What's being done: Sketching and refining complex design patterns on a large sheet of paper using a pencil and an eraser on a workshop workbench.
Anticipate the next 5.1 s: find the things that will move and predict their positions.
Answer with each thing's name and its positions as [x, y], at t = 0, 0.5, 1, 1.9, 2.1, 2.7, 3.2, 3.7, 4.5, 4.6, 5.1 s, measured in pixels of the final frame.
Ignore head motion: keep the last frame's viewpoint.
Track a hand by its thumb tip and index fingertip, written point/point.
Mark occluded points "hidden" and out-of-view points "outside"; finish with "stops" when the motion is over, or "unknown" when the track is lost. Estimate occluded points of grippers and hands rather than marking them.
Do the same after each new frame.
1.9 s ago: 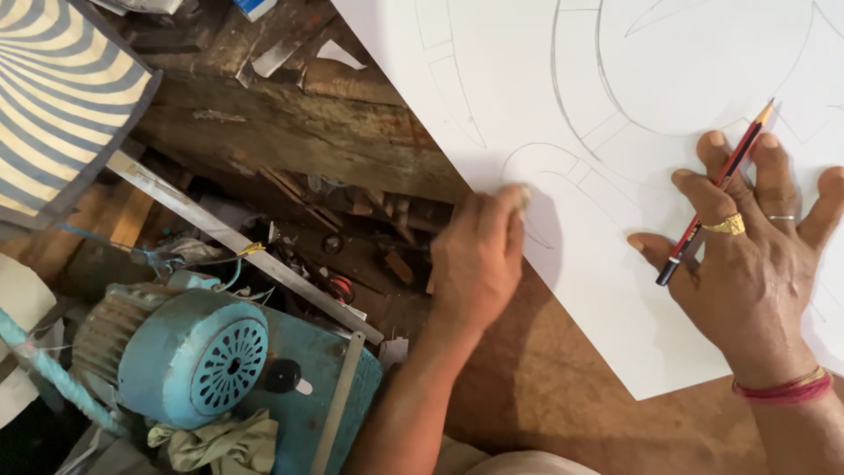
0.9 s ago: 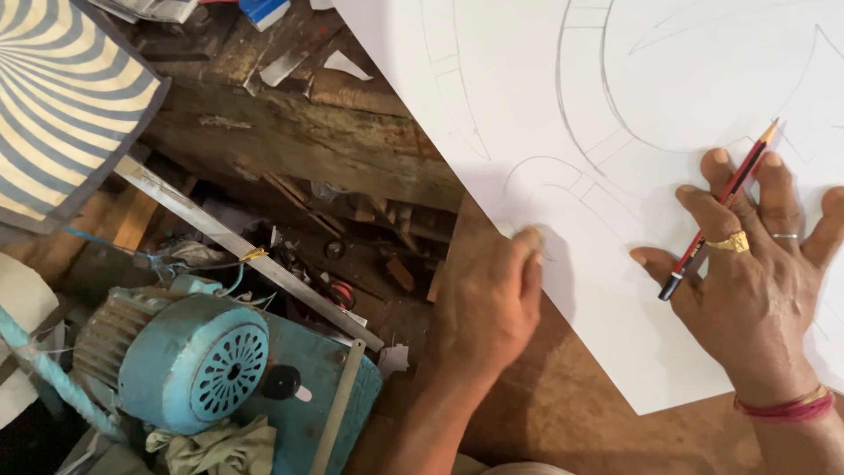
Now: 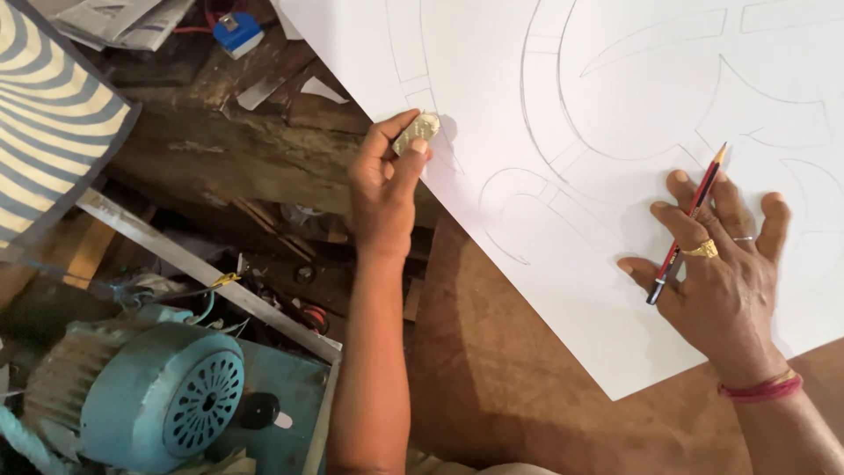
red and black pencil: [687, 223] [570, 276] [741, 281] outside outside [817, 259] [754, 228] [757, 233] [747, 235] [736, 234] [831, 274]
worn off-white eraser: [415, 133] [438, 138] [498, 213] [624, 93] [631, 97] [670, 75] [678, 180] [698, 176] [653, 201] [654, 124] [666, 100]
large white sketch paper: [646, 112] [635, 94] [643, 87] [737, 21] outside [758, 20] stops
left hand: [418, 139]/[416, 114] [444, 142]/[435, 121] [505, 222]/[500, 199] [627, 102]/[635, 71] [635, 101]/[639, 75] [671, 79]/[682, 53] [663, 191]/[683, 169] [689, 185]/[699, 164] [640, 219]/[651, 200] [645, 133]/[651, 119] [658, 113]/[668, 83]
right hand: [620, 260]/[663, 218] [524, 310]/[554, 256] [662, 305]/[720, 262] [749, 287]/[836, 247] [765, 279]/outside [778, 250]/[800, 213] [672, 243]/[747, 201] [671, 249]/[747, 205] [670, 250]/[742, 207] [665, 248]/[725, 207] [820, 250]/[798, 232]

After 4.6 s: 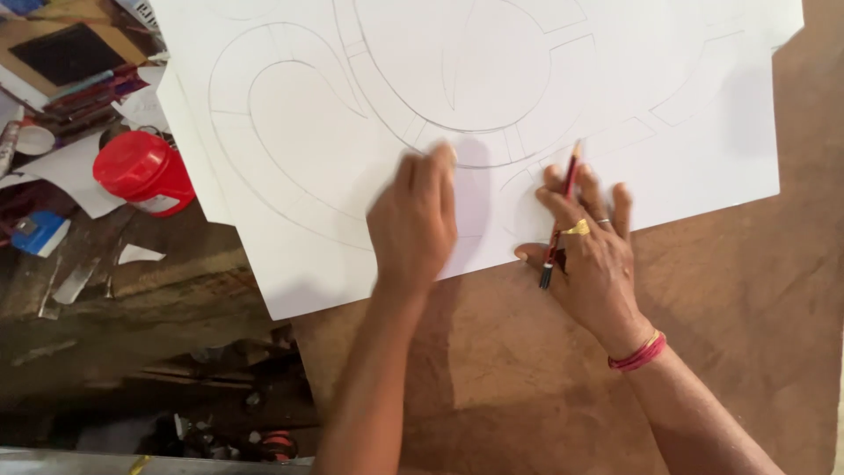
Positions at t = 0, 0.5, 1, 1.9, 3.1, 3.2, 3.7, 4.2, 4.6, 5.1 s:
red and black pencil: [561, 216] [626, 231] [623, 224] [620, 225] [596, 238] [608, 229] [589, 244] [597, 237] [587, 249] [588, 263]
worn off-white eraser: [450, 157] [445, 136] stops
left hand: [446, 167]/[445, 154] [447, 147]/[439, 124] stops
right hand: [516, 249]/[542, 198] [609, 216]/[594, 203] [597, 209]/[599, 200] [594, 207]/[596, 198] [566, 223]/[568, 214] [581, 214]/[582, 203] [559, 229]/[559, 221] [565, 223]/[567, 212] [557, 236]/[557, 226] [554, 251]/[554, 243]

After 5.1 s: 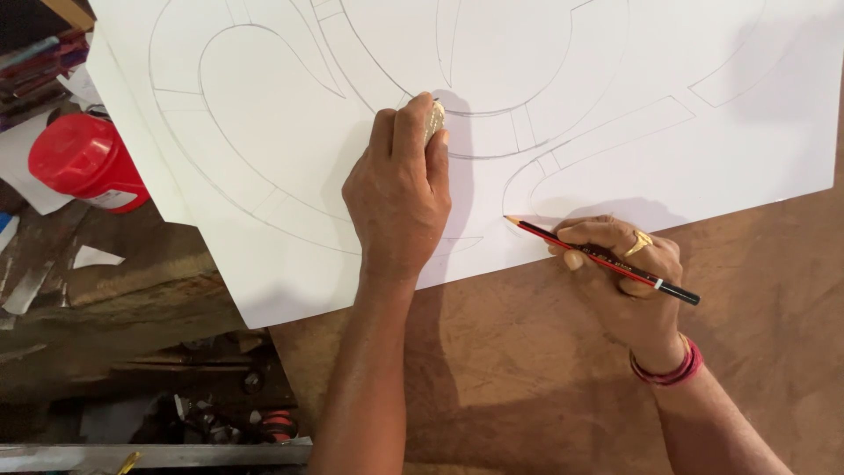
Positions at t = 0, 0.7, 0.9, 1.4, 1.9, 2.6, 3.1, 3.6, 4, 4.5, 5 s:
red and black pencil: [601, 259] [613, 226] [606, 231] [604, 232] [593, 248] [599, 276] [611, 287] [629, 294] [649, 295] [710, 274] [691, 223]
right hand: [563, 244]/[563, 236] [580, 211]/[582, 200] [569, 214]/[573, 204] [567, 217]/[569, 207] [559, 231]/[557, 222] [562, 262]/[562, 251] [574, 273]/[574, 263] [594, 277]/[596, 267] [611, 280]/[614, 268] [684, 256]/[683, 254] [662, 206]/[665, 195]

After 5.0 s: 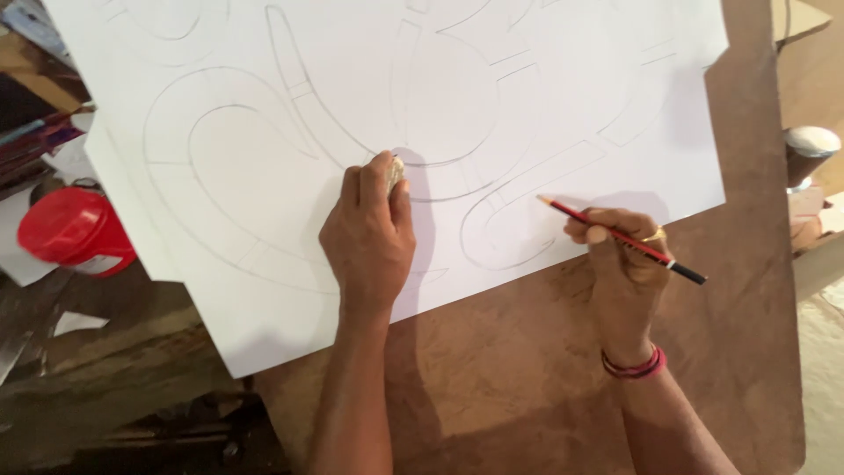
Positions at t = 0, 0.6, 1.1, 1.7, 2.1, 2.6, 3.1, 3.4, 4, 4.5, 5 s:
red and black pencil: [622, 239] [725, 211] [726, 211] [727, 211] [695, 220] [712, 199] [677, 194] [693, 187] [695, 188] [656, 204] [714, 213]
right hand: [597, 227]/[598, 217] [704, 195]/[703, 186] [704, 196]/[703, 187] [705, 197]/[704, 188] [668, 207]/[669, 195] [692, 185]/[689, 174] [650, 182]/[653, 171] [669, 175]/[668, 166] [670, 176]/[671, 166] [628, 194]/[627, 183] [691, 195]/[692, 188]

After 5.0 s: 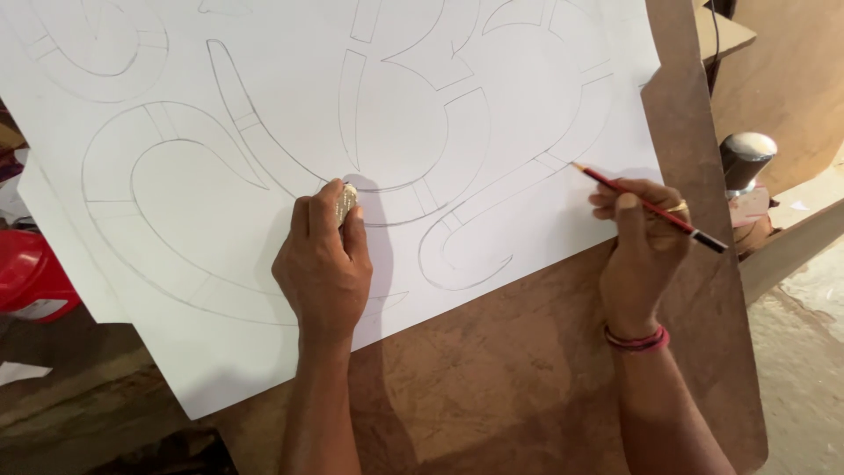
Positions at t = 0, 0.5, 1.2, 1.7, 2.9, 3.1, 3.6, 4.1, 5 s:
red and black pencil: [649, 207] [646, 207] [645, 208] [628, 216] [603, 229] [615, 224] [589, 234] [562, 243] [522, 264]
right hand: [626, 193]/[627, 185] [625, 196]/[625, 186] [625, 195]/[625, 186] [607, 204]/[605, 194] [581, 218]/[580, 206] [594, 212]/[595, 202] [566, 222]/[564, 213] [538, 233]/[534, 223] [495, 258]/[492, 247]

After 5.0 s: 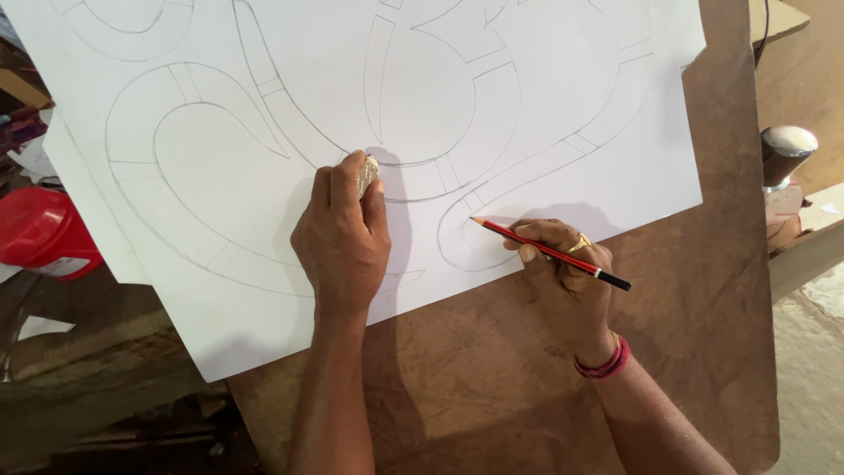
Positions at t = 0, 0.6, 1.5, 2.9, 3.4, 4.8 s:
red and black pencil: [550, 252] [545, 275] [585, 280] [553, 255] [541, 271] [593, 289]
right hand: [522, 243]/[519, 232] [517, 265]/[514, 255] [555, 276]/[551, 262] [526, 244]/[524, 235] [512, 261]/[510, 251] [564, 278]/[563, 267]

